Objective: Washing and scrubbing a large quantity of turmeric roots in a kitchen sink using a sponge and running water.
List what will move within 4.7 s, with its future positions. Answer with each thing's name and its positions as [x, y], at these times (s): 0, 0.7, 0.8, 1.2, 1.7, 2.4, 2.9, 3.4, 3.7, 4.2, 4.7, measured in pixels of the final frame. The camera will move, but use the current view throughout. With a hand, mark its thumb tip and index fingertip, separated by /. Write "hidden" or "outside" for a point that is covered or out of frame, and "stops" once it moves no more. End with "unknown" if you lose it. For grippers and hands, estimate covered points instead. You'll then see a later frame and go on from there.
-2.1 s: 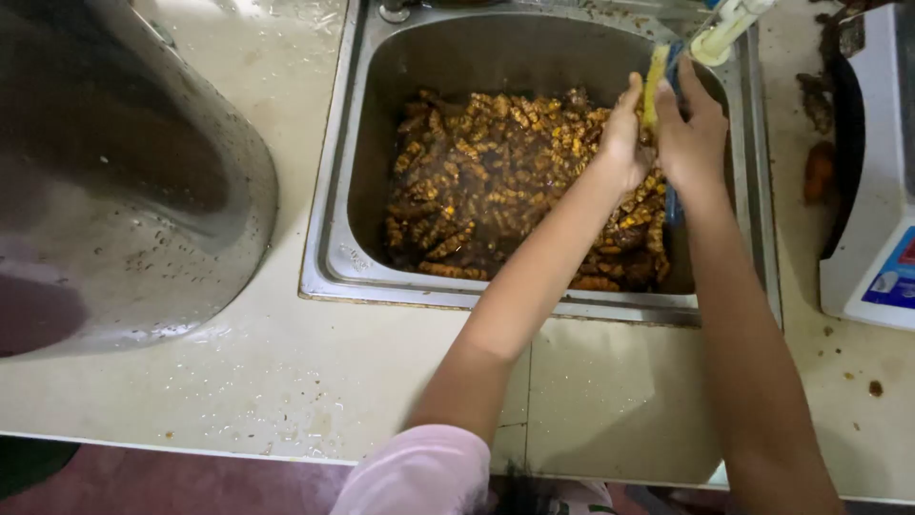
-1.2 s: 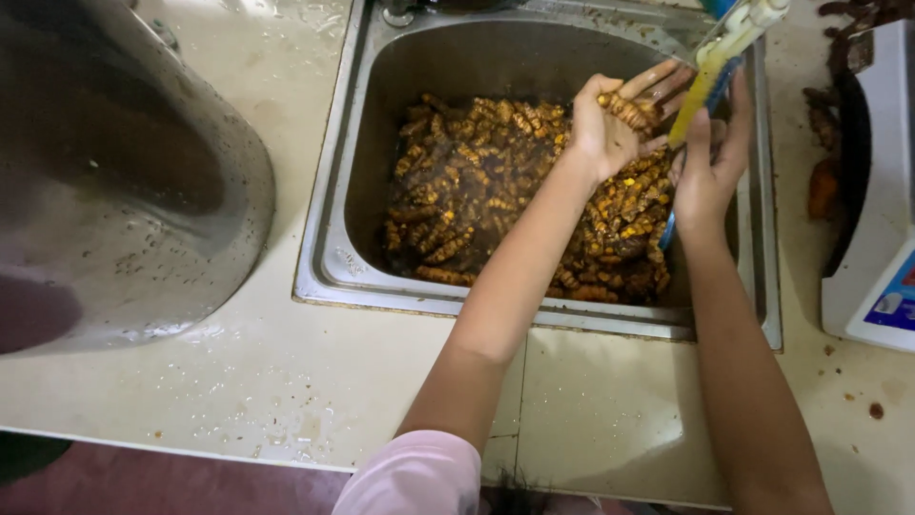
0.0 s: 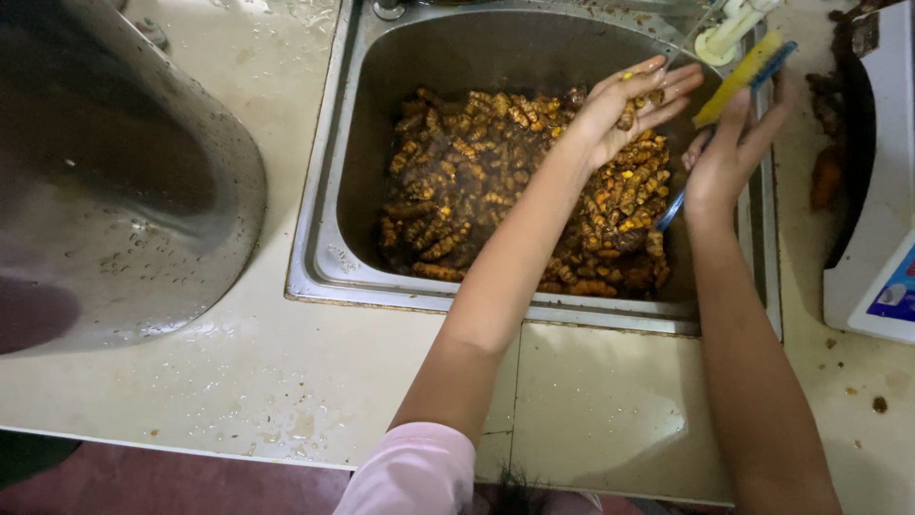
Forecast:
blue scrub brush with yellow bristles: [719, 126] [676, 131] [663, 147] [683, 112] [674, 125] [643, 177] [709, 163] [709, 161] [707, 142] stops
handful of small turmeric roots: [638, 106] [648, 128] [641, 119] [641, 96] [639, 92] [636, 87] [650, 102] [638, 99] [640, 102] [635, 114] [642, 110]
left hand: [662, 75]/[672, 54] [657, 85]/[669, 87] [646, 86]/[654, 83] [657, 79]/[652, 86] [650, 76]/[662, 104] [629, 60]/[651, 83] [662, 63]/[701, 60] [655, 57]/[691, 53] [657, 59]/[686, 57] [658, 77]/[673, 73] [670, 70]/[701, 64]
right hand: [746, 94]/[776, 65] [680, 92]/[700, 71] [661, 107]/[679, 82] [686, 78]/[719, 48] [674, 84]/[686, 53] [642, 149]/[659, 114] [745, 121]/[702, 138] [739, 120]/[700, 136] [723, 112]/[750, 80] [717, 110]/[739, 80] [724, 109]/[736, 82]

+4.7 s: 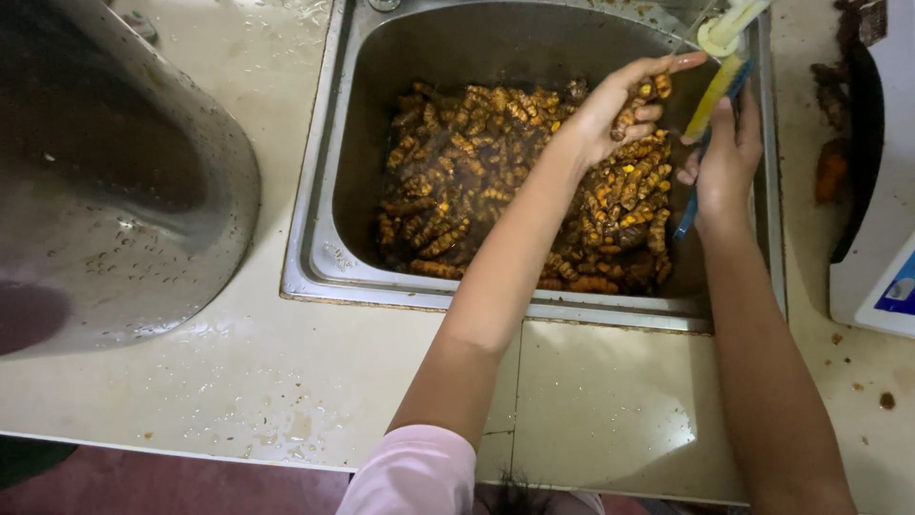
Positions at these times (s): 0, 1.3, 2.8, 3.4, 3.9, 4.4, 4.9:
blue scrub brush with yellow bristles: [708, 137] [709, 134] [697, 135] [707, 147] [706, 148] [661, 149] [665, 135]
long thick turmeric root: hidden hidden hidden hidden hidden [622, 135] [597, 122]
right hand: [725, 102]/[737, 74] [724, 102]/[731, 77] [710, 98]/[699, 83] [723, 104]/[702, 101] [720, 107]/[702, 101] [649, 128]/[671, 77] [660, 108]/[681, 61]

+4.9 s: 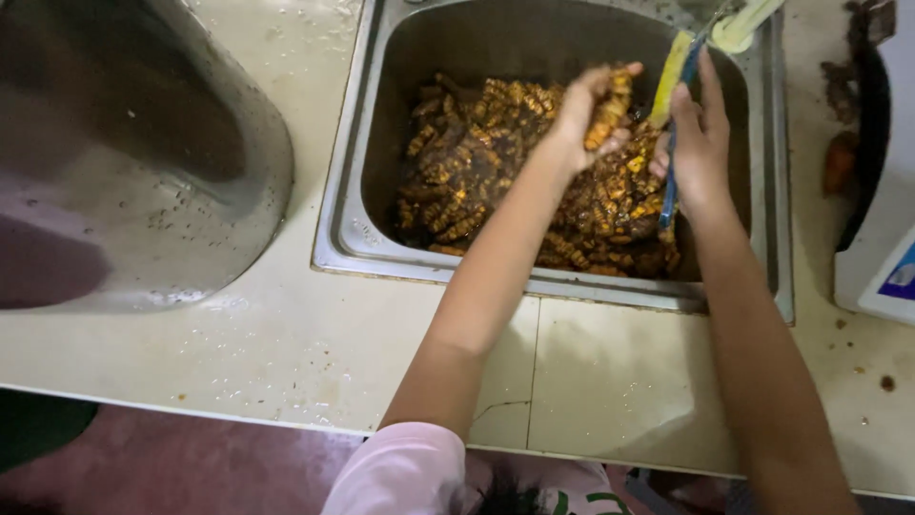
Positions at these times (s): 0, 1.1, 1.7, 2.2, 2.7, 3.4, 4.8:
blue scrub brush with yellow bristles: [675, 120] [642, 138] [671, 87] [635, 137] [629, 140] [655, 142] [640, 181]
long thick turmeric root: [609, 110] [624, 95] [633, 110] [615, 88] [615, 80] [636, 96] [639, 88]
left hand: [612, 61]/[638, 72] [626, 63]/[632, 50] [642, 71]/[648, 64] [610, 55]/[637, 58] [608, 50]/[631, 72] [627, 69]/[636, 66] [642, 57]/[656, 70]
right hand: [671, 93]/[691, 51] [634, 100]/[658, 58] [663, 59]/[695, 15] [615, 114]/[642, 66] [613, 121]/[643, 66] [641, 126]/[673, 77] [627, 160]/[652, 112]

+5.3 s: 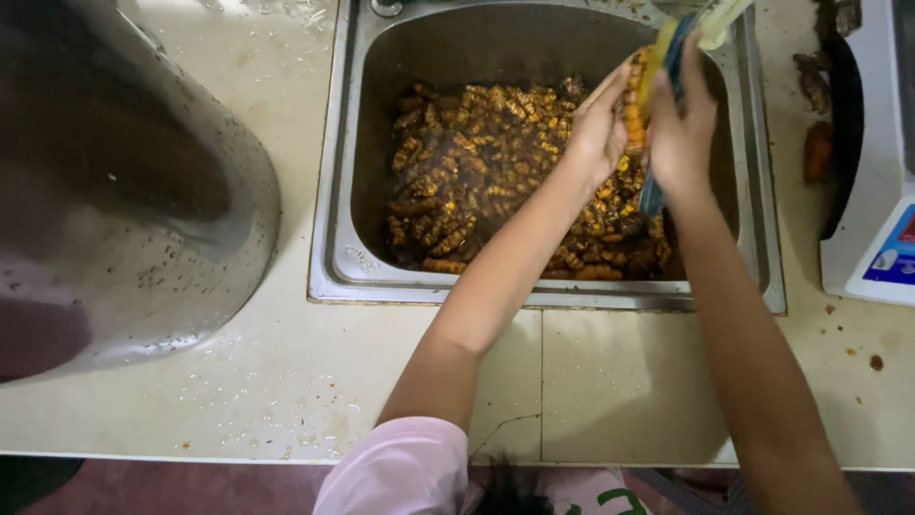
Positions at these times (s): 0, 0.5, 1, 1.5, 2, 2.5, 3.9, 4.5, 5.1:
blue scrub brush with yellow bristles: [663, 100] [707, 154] [693, 151] [670, 150] [675, 150] [689, 146] stops
long thick turmeric root: [638, 100] [632, 97] [618, 93] [634, 96] [629, 88] [624, 86] [651, 79] [634, 87] [635, 88]
left hand: [628, 73]/[640, 63] [631, 58]/[646, 68] [614, 67]/[629, 55] [638, 69]/[662, 69] [637, 70]/[652, 52] [633, 70]/[641, 52] [658, 86]/[656, 51] [627, 76]/[644, 57] [636, 78]/[647, 60]
right hand: [661, 69]/[687, 26] [728, 122]/[687, 115] [712, 123]/[682, 106] [661, 133]/[701, 84] [649, 134]/[699, 83] [678, 122]/[728, 80] [694, 117]/[741, 79] stops

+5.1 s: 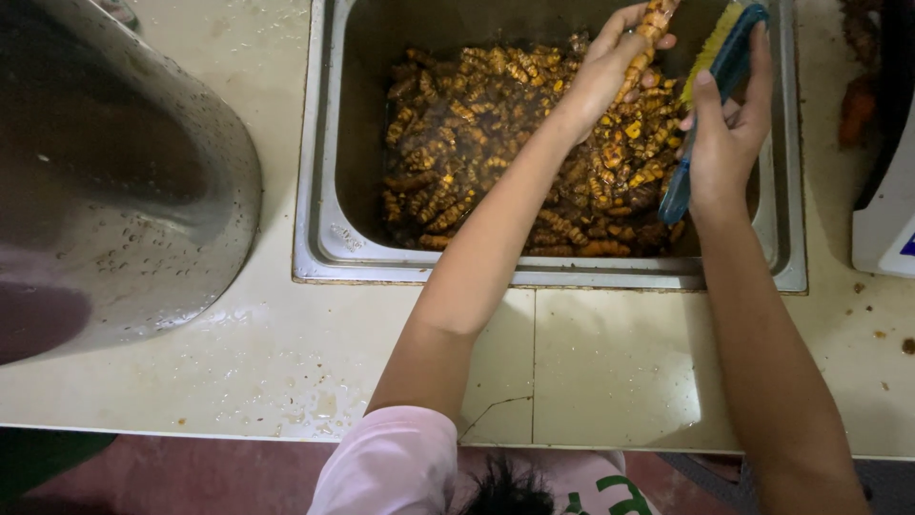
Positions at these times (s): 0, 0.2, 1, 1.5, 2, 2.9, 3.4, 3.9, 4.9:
blue scrub brush with yellow bristles: [709, 103] [709, 102] [708, 100] [707, 103] [705, 103] [674, 46] [645, 148] [641, 105] [628, 135]
long thick turmeric root: [645, 44] [645, 46] [645, 51] [645, 54] [641, 53] [648, 74] [601, 27] [628, 40] [620, 38]
left hand: [646, 33]/[659, 11] [641, 33]/[660, 14] [645, 35]/[663, 14] [645, 35]/[664, 9] [648, 21]/outside [648, 40]/[662, 11] outside [635, 30]/[646, 18] [616, 12]/outside
right hand: [704, 75]/[760, 30] [705, 75]/[759, 31] [706, 75]/[759, 31] [707, 75]/[759, 31] [705, 74]/[756, 30] [662, 8]/outside [624, 133]/[649, 64] [620, 77]/[661, 11] [608, 104]/[634, 36]

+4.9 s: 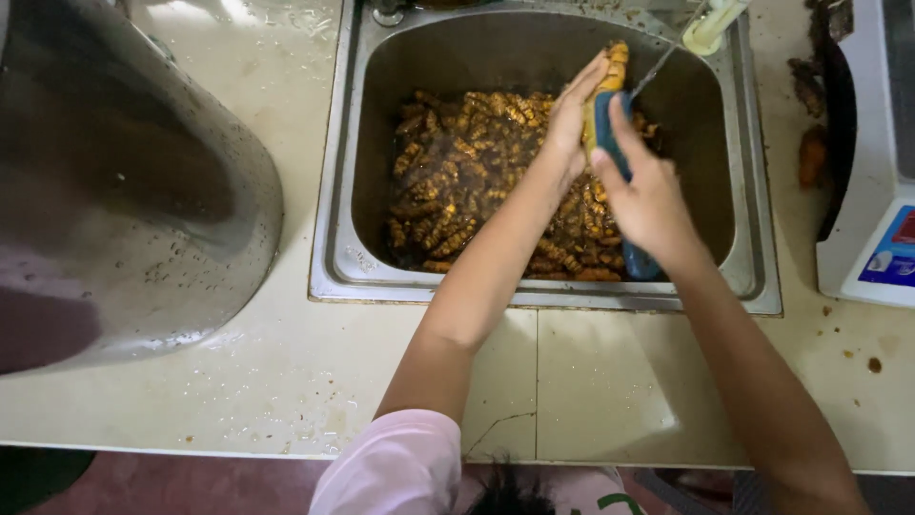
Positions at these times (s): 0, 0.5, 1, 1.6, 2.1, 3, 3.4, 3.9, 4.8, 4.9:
blue scrub brush with yellow bristles: [619, 172] [652, 111] [658, 99] [657, 135] [643, 205] [682, 175] [658, 186] [681, 177] [676, 110] [674, 104]
long thick turmeric root: [608, 89] [607, 90] [620, 98] [623, 105] [600, 84] [641, 89] [637, 89] [635, 101] [621, 99] [620, 95]
left hand: [604, 66]/[610, 51] [608, 68]/[615, 37] [621, 79]/[634, 53] [625, 83]/[635, 53] [595, 58]/[599, 41] [637, 71]/[655, 45] [637, 78]/[643, 39] [651, 100]/[637, 57] [620, 74]/[640, 54] [619, 73]/[640, 50]
right hand: [601, 144]/[622, 88] [626, 90]/[653, 27] [645, 75]/[672, 23] [641, 114]/[677, 57] [620, 188]/[630, 137] [664, 161]/[697, 116] [638, 175]/[665, 124] [666, 160]/[698, 115] [660, 92]/[700, 44] [661, 86]/[702, 40]

